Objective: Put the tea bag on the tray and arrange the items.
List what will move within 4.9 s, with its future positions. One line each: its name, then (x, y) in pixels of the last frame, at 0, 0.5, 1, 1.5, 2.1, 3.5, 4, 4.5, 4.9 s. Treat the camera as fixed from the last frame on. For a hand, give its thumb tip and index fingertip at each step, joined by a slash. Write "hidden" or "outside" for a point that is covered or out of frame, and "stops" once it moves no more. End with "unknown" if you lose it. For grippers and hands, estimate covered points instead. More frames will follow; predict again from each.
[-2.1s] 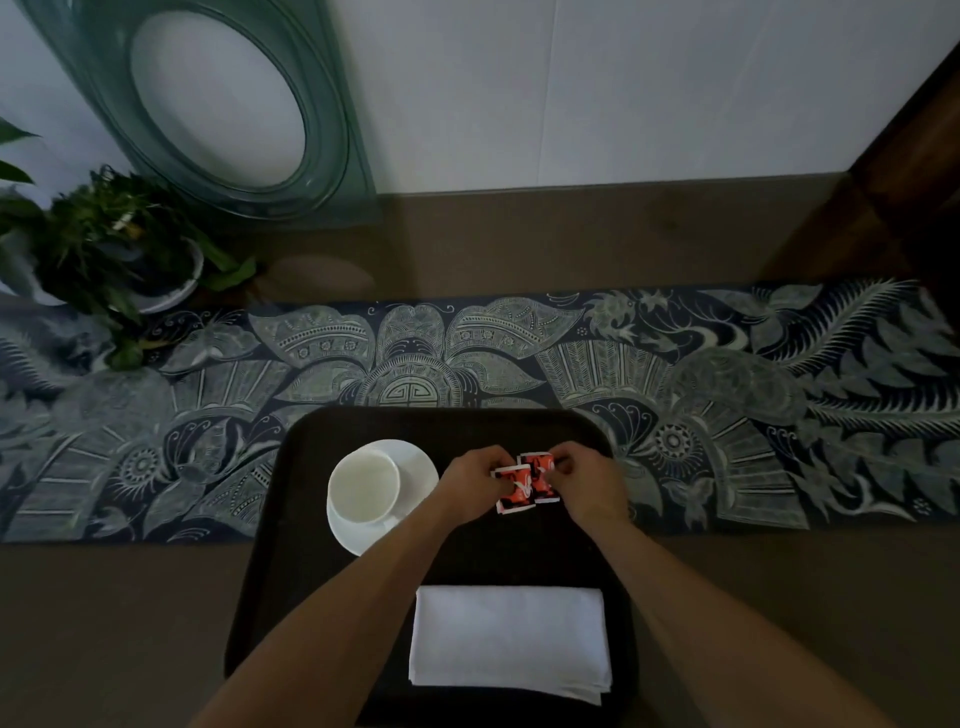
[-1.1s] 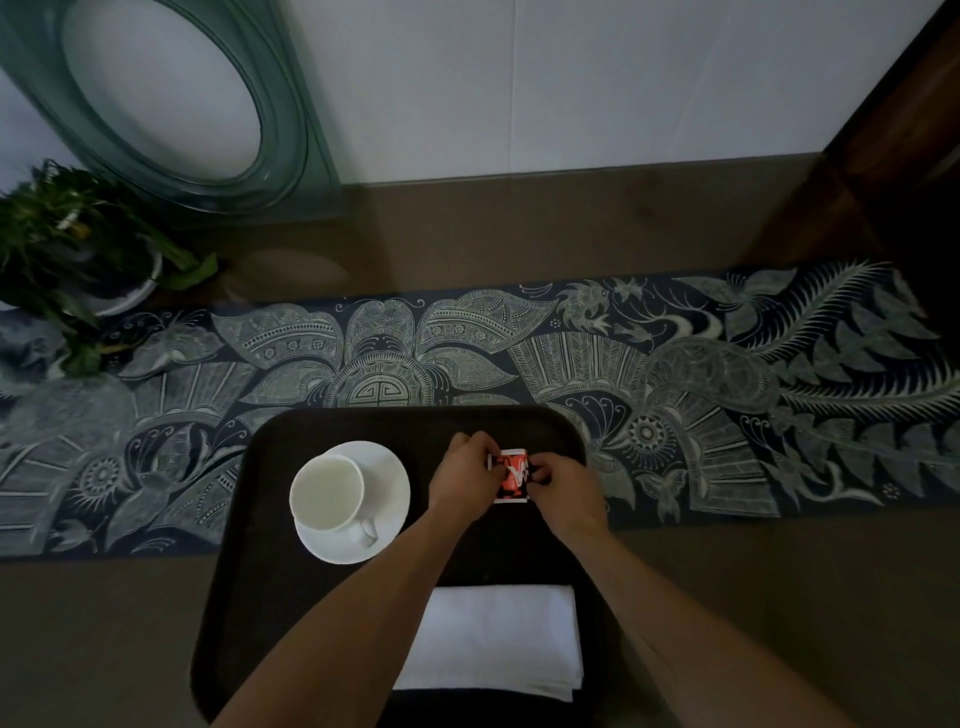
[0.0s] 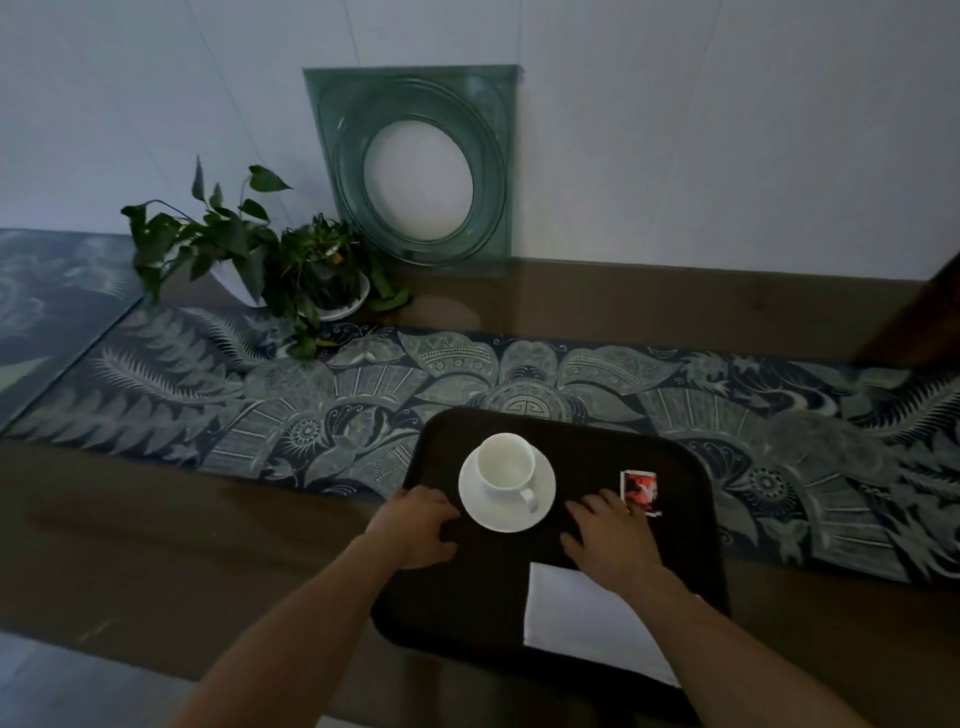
white cup and saucer: (507, 477) (507, 477) (506, 478) (492, 470) (487, 469) (478, 467) stops
left hand: (452, 542)/(456, 504) (456, 516)/(463, 445) (468, 509)/(471, 445) (458, 500)/(448, 451) (451, 501)/(453, 436) (445, 509)/(447, 442) (445, 505)/(441, 441) (484, 546)/(479, 525) (534, 581)/(540, 551)
right hand: (558, 532)/(564, 498) (526, 529)/(565, 464) (517, 523)/(550, 463) (523, 505)/(533, 435) (513, 501)/(529, 440) (500, 515)/(522, 443) (512, 516)/(538, 470) (602, 573)/(606, 549) (683, 622)/(679, 582)

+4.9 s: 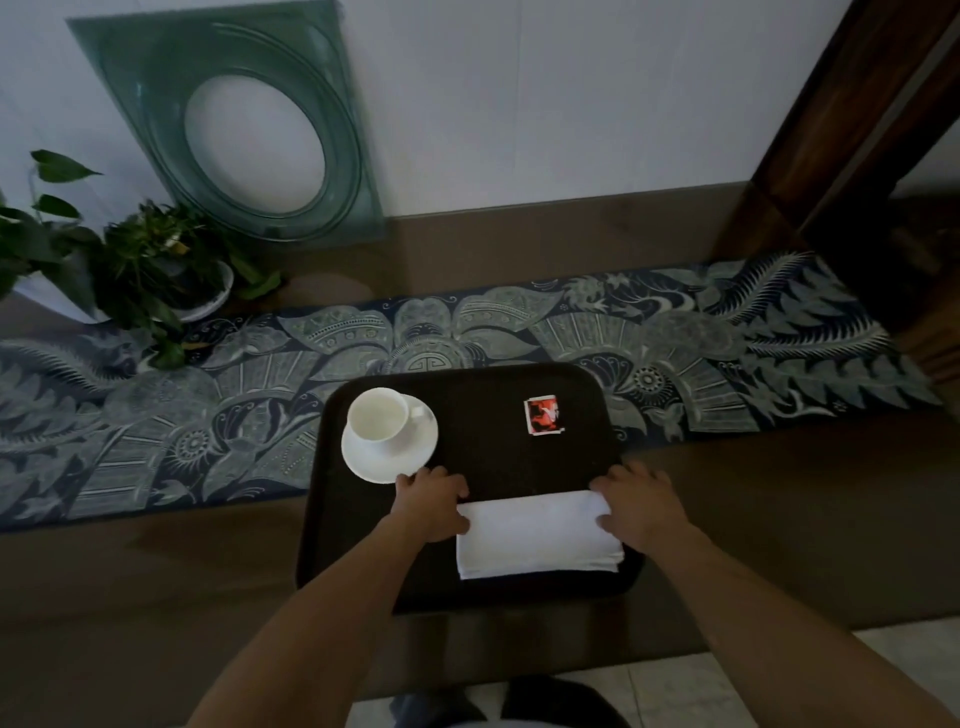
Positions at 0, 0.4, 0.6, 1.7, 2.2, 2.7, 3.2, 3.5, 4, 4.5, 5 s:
folded white napkin: (538, 533) (540, 534) (519, 536) (453, 530) stops
left hand: (462, 522)/(464, 493) (461, 515)/(464, 501) (443, 516)/(446, 503) (392, 572)/(393, 543) (382, 577)/(382, 568) (383, 586)/(384, 573) (380, 585)/(385, 570) (379, 597)/(386, 577) (448, 528)/(447, 491) (420, 538)/(413, 494) (449, 529)/(447, 492)
right hand: (596, 515)/(589, 483) (601, 500)/(592, 475) (580, 497)/(575, 482) (497, 556)/(492, 530) (512, 561)/(501, 545) (514, 565)/(503, 548) (509, 568)/(499, 551) (506, 568)/(501, 552) (452, 530)/(458, 492) (481, 530)/(493, 483) (460, 524)/(466, 487)

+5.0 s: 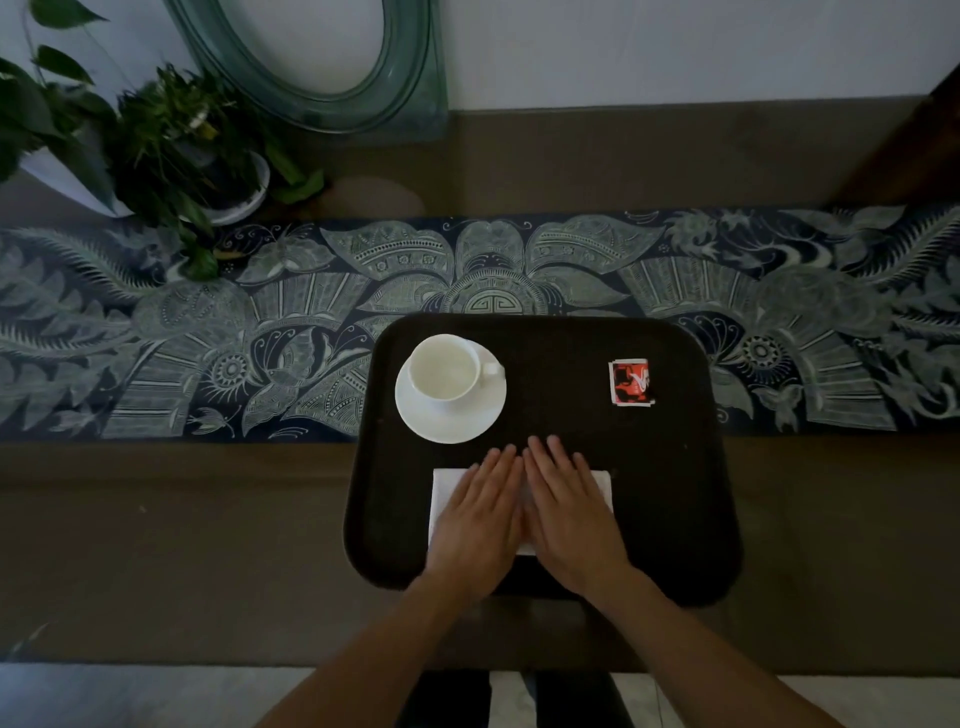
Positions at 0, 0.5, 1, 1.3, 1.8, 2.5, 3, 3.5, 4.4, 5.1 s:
left hand: (516, 507)/(513, 462) (458, 503)/(451, 455) (450, 532)/(448, 491) (431, 558)/(437, 540) (427, 573)/(432, 561) (433, 559)/(437, 549) (431, 564)/(433, 554) (422, 575)/(424, 565) (450, 537)/(444, 515) (595, 435)/(587, 403)
right hand: (528, 500)/(534, 456) (566, 506)/(577, 458) (574, 548)/(572, 495) (592, 573)/(585, 554) (588, 565)/(581, 549) (587, 569)/(579, 551) (585, 572)/(578, 554) (582, 576)/(571, 554) (570, 551)/(576, 543) (705, 416)/(708, 399)

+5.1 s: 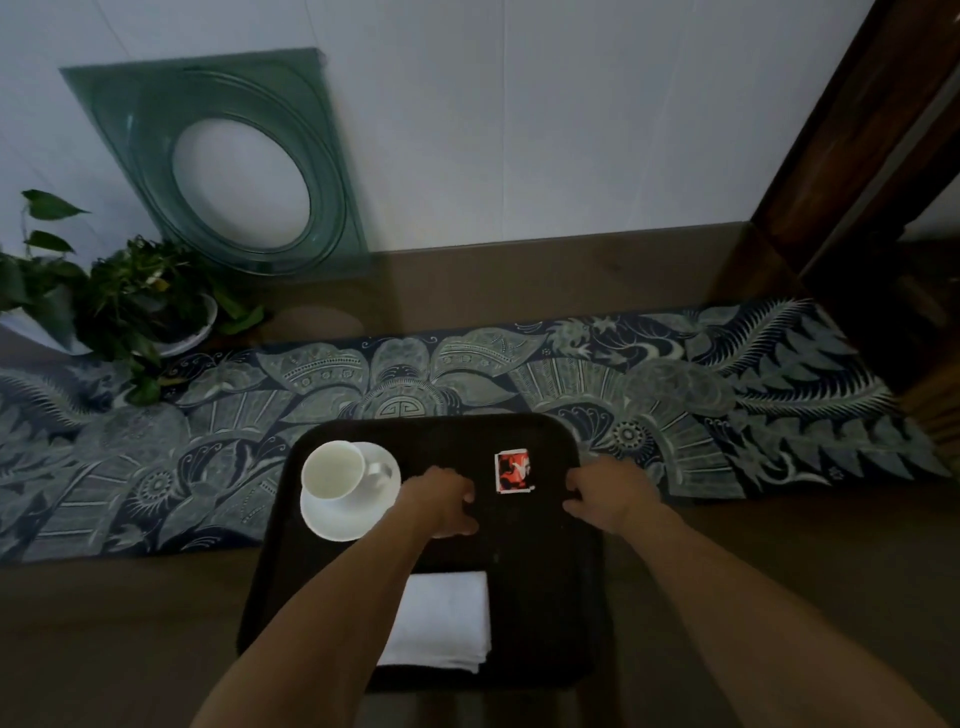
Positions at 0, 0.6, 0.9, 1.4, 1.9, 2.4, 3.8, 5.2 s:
red tea bag packets: (513, 470) (513, 470) (515, 470) (513, 470) (483, 477) (477, 476) (474, 494) (473, 494)
left hand: (474, 521)/(472, 492) (505, 498)/(507, 444) (512, 499)/(507, 442) (511, 491)/(506, 447) (480, 497)/(476, 453) (473, 499)/(470, 448) (469, 520)/(473, 479) (465, 517)/(465, 478)
right hand: (564, 496)/(571, 480) (532, 500)/(530, 435) (530, 497)/(528, 438) (528, 492)/(526, 447) (497, 496)/(498, 454) (491, 500)/(493, 448) (490, 517)/(493, 470) (486, 514)/(486, 468)

